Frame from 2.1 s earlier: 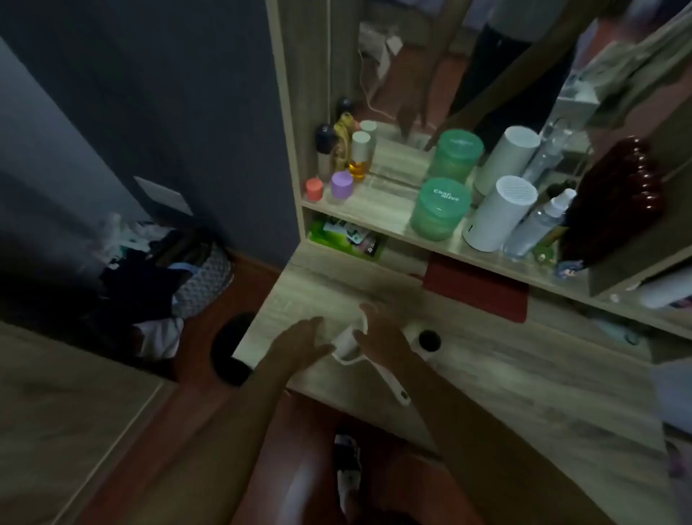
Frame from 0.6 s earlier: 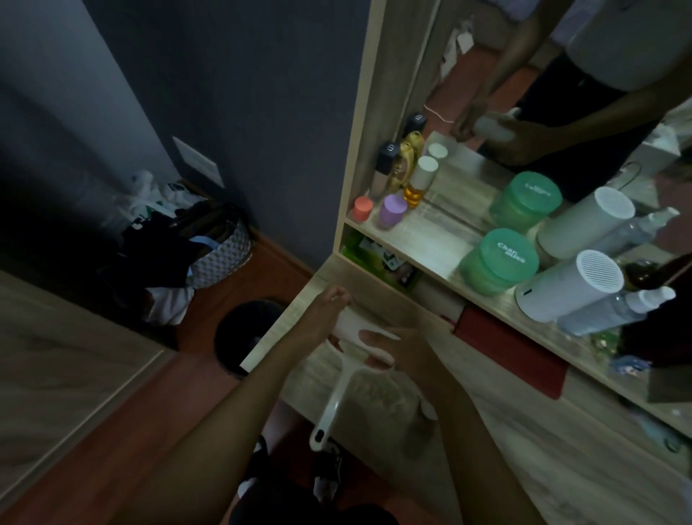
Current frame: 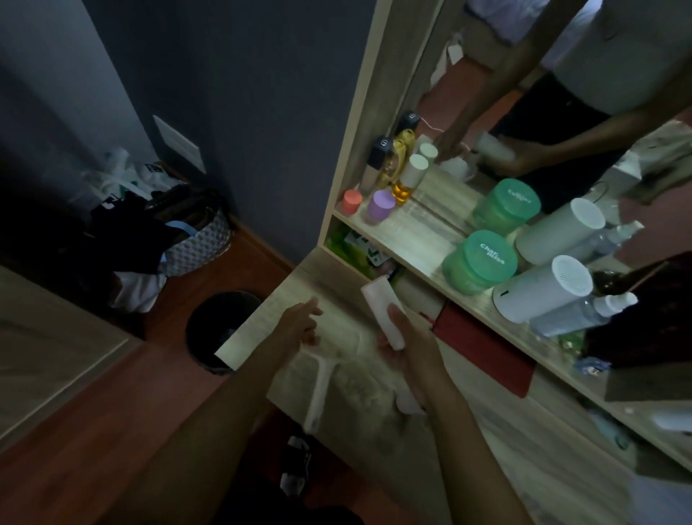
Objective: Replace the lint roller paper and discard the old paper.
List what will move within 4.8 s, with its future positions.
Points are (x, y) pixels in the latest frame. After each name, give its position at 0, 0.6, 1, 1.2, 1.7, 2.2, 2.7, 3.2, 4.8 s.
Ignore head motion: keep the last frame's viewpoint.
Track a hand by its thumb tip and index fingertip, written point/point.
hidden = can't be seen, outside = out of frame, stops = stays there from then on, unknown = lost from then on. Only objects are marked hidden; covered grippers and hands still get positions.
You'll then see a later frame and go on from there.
white lint roller handle: (324, 373) (355, 335) stops
white lint paper roll: (384, 312) (355, 329) (329, 334) (339, 340) (328, 345) (323, 346) (292, 334) (281, 335) hidden
round white roller end cap: hidden hidden (298, 323) (294, 337) (292, 320) stops
round white roller end cap: hidden hidden hidden hidden hidden hidden (328, 355) (318, 366) hidden
left hand: (318, 302)/(322, 313) (336, 286)/(343, 295) (292, 308)/(299, 323) (292, 333)/(298, 335) (298, 327)/(303, 315) (312, 326)/(314, 328) (280, 316)/(281, 321) (269, 316)/(266, 321) unknown
right hand: (387, 308)/(380, 319) (349, 326)/(351, 340) (327, 329)/(337, 334) (338, 333)/(346, 341) (331, 343)/(336, 340) (338, 343)/(336, 344) (336, 352)/(326, 347) (323, 358)/(320, 353) (199, 350)/(230, 339)

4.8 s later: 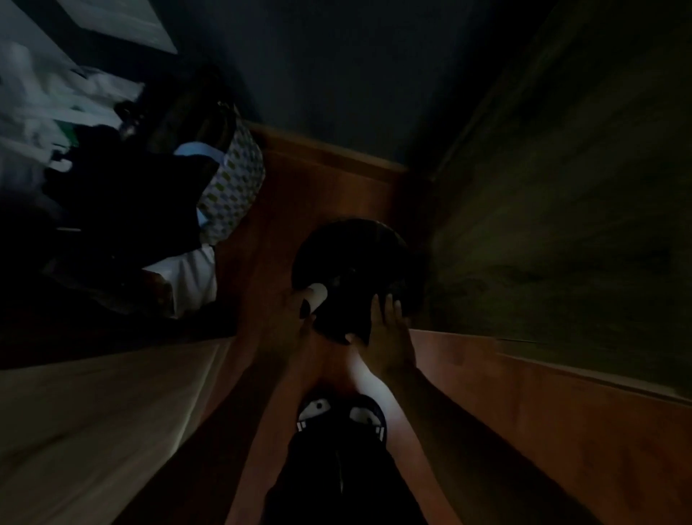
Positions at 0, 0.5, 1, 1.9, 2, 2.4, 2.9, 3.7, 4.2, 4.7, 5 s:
right hand: (347, 330)/(379, 294) (355, 310)/(374, 283) (336, 285)/(367, 255) unknown

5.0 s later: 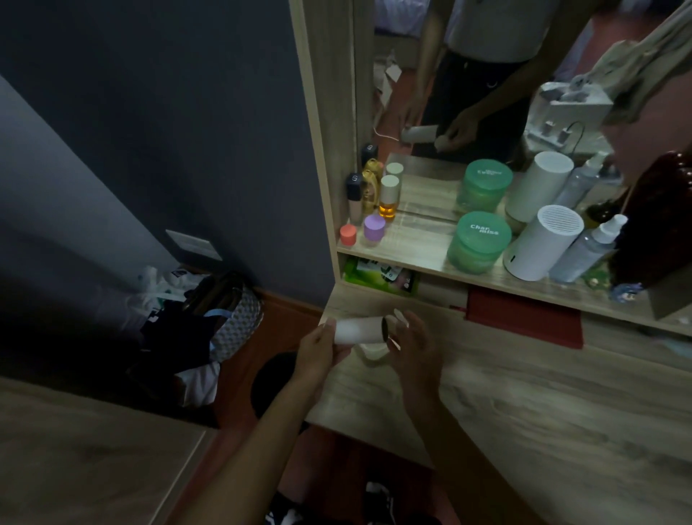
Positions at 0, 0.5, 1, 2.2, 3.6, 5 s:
white lint roller handle: (378, 357) (378, 357) (378, 357) (386, 339) (399, 320) (415, 326)
white lint paper roll: (360, 330) (364, 322) (372, 322) (349, 311) (367, 309) (398, 296)
round white roller end cap: (394, 333) (389, 312) (388, 306) (350, 282) (371, 278) hidden
left hand: (331, 320)/(344, 327) (342, 324)/(354, 332) (353, 324)/(365, 332) (341, 288)/(352, 296) (357, 288)/(373, 297) (409, 312)/(408, 265)
right hand: (397, 325)/(399, 314) (394, 318)/(395, 303) (388, 312)/(390, 296) (384, 349)/(388, 320) (404, 323)/(406, 297) (419, 262)/(404, 276)

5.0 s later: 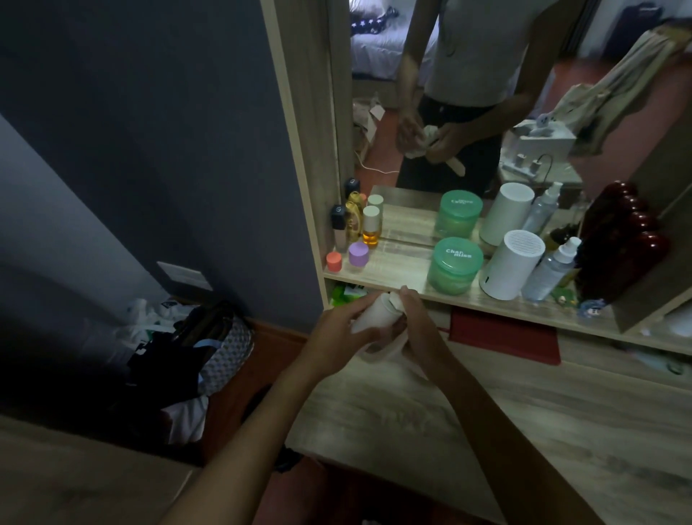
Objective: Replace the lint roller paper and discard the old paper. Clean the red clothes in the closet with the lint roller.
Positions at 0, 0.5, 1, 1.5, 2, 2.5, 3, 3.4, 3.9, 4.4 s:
white lint roller handle: (397, 345) (396, 347) (404, 352) (403, 353) (403, 358) (398, 354) (354, 304) (212, 313) (44, 340) outside
white lint paper roll: (376, 315) (376, 317) (383, 322) (384, 325) (385, 325) (381, 321) (331, 278) (174, 297) outside outside
wooden sliding wardrobe door: (76, 476) (76, 476) (76, 476) (76, 476) (76, 476) (76, 476) (76, 476) (76, 476) (76, 476) outside
left hand: (389, 331)/(387, 287) (383, 332)/(385, 289) (394, 336)/(389, 293) (396, 341)/(392, 295) (397, 341)/(393, 299) (394, 336)/(388, 295) (330, 294)/(326, 269) (123, 337)/(116, 315) outside outside
right hand: (397, 284)/(384, 298) (388, 296)/(375, 305) (404, 294)/(374, 306) (402, 292)/(372, 306) (401, 296)/(365, 311) (399, 291)/(362, 305) (339, 318)/(344, 323) (203, 336)/(229, 347) (35, 370)/(65, 374) outside

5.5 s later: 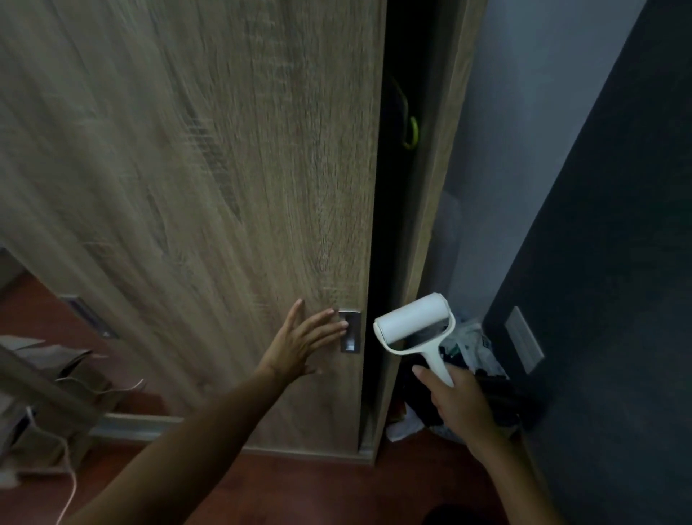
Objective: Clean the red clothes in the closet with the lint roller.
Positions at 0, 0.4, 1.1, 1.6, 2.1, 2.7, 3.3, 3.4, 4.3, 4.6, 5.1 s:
white lint roller handle: (431, 351) (365, 340) (270, 329) (233, 317) (229, 305) (243, 284) (286, 229) (286, 220) (201, 248) (182, 164) (197, 241)
white lint paper roll: (412, 318) (346, 308) (255, 304) (217, 292) (214, 280) (228, 258) (267, 214) (266, 204) (179, 230) (157, 129) (176, 218)
wooden sliding wardrobe door: (227, 222) (151, 223) outside outside outside outside outside stops
red polo shirt: hidden hidden (237, 204) (237, 204) (237, 204) (237, 204) (237, 204) (240, 206) (174, 191) (160, 194) (163, 179)
left hand: (318, 377)/(342, 322) (272, 372)/(294, 321) (152, 355)/(175, 314) (123, 335)/(147, 291) (87, 336)/(104, 289) (95, 341)/(87, 290) (214, 246)/(197, 235) (194, 241)/(195, 240) (13, 231)/outside (15, 231)/(9, 220) (22, 229)/(14, 219)
right hand: (415, 366)/(437, 392) (350, 356)/(365, 380) (259, 345)/(270, 362) (221, 332)/(233, 346) (220, 320)/(225, 336) (230, 299)/(236, 316) (284, 240)/(285, 252) (284, 231)/(285, 242) (197, 256)/(203, 260) (175, 176)/(180, 178) (190, 250)/(197, 253)

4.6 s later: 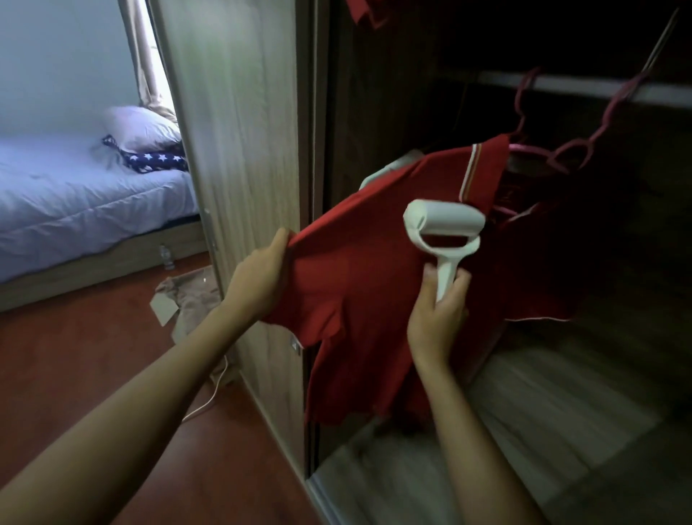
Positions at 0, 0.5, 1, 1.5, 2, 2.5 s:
white lint roller handle: (447, 261) (404, 325) (375, 363) (361, 405) (478, 311) (499, 298)
white lint paper roll: (446, 218) (401, 292) (371, 334) (353, 391) (474, 274) (497, 263)
red polo shirt: (405, 276) (417, 262) (418, 275) (419, 279) (425, 286) (421, 287)
left hand: (287, 254)/(289, 243) (291, 255)/(293, 242) (292, 250)/(292, 238) (299, 248)/(294, 242) (298, 252)/(300, 235) (328, 283)/(340, 219)
right hand: (431, 269)/(435, 273) (392, 331)/(396, 335) (366, 369)/(371, 378) (354, 406)/(363, 413) (464, 317)/(464, 323) (486, 303)/(482, 312)

